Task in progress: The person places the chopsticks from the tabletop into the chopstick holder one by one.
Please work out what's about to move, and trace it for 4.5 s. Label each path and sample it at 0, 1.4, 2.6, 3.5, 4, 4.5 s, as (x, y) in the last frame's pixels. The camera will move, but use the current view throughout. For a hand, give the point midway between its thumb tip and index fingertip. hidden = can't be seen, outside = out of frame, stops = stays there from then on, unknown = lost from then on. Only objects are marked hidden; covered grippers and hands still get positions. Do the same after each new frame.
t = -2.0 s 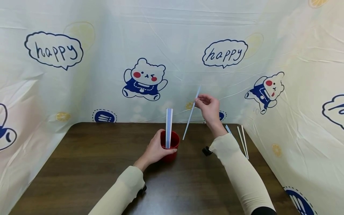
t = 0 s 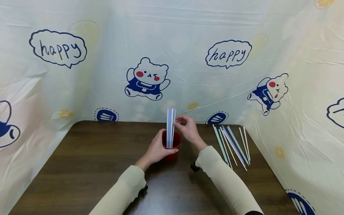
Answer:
pale green chopstick: (219, 143) (219, 143) (219, 143) (214, 142) (209, 144) (203, 141)
right hand: (169, 121) (206, 128) (210, 134) (208, 136) (204, 138) (200, 134)

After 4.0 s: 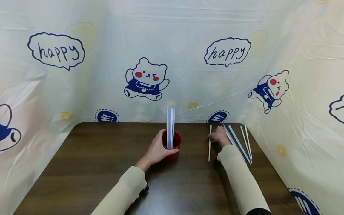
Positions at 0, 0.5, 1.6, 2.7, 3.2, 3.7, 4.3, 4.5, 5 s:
pale green chopstick: (210, 143) (204, 140) (195, 111) (178, 126) (176, 128) stops
right hand: (205, 138) (201, 133) (193, 105) (173, 123) (171, 127) (169, 127) (173, 125) (178, 122) (193, 121)

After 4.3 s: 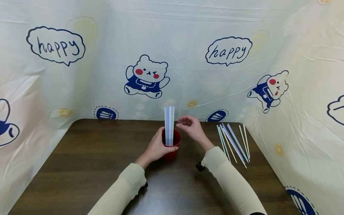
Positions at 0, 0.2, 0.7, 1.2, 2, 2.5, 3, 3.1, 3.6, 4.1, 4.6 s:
light blue chopstick: (222, 144) (222, 144) hidden hidden (223, 145) (220, 142) (216, 143) (214, 146) (210, 147) (204, 142) (200, 125)
right hand: (173, 123) (178, 121) (192, 120) (206, 126) (211, 130) (212, 131) (210, 137) (209, 138) (205, 139) (201, 135) (198, 116)

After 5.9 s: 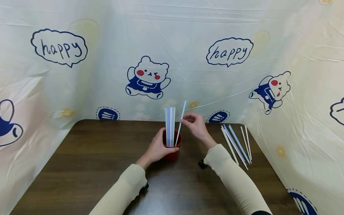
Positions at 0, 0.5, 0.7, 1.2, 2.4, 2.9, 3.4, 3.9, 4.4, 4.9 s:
pale green chopstick: (230, 148) (230, 148) (230, 148) (230, 148) hidden (229, 145) (228, 146) (226, 147) (222, 147) (208, 148)
right hand: (177, 119) (173, 124) (172, 126) (170, 126) (211, 128) (217, 133) (218, 133) (215, 136) (215, 140) (205, 139)

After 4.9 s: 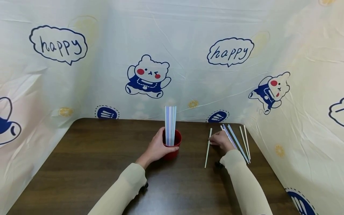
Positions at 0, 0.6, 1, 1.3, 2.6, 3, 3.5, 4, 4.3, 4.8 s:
pale green chopstick: (208, 148) (202, 131) (200, 120) (195, 112) (176, 126) stops
right hand: (205, 139) (201, 123) (199, 111) (194, 103) (170, 127) (174, 123) (188, 123) (203, 126) (212, 129) (217, 131)

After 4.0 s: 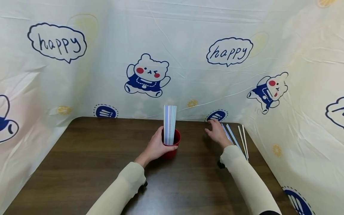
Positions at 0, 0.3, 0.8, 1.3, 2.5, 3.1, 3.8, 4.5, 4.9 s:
pinkish white chopstick: (228, 144) (228, 143) (227, 143) (221, 142) (200, 143) (198, 123) (190, 114) (177, 125) (175, 126)
right hand: (202, 126) (211, 128) (215, 130) (213, 134) (199, 132) (198, 111) (190, 104) (172, 120) (170, 122)

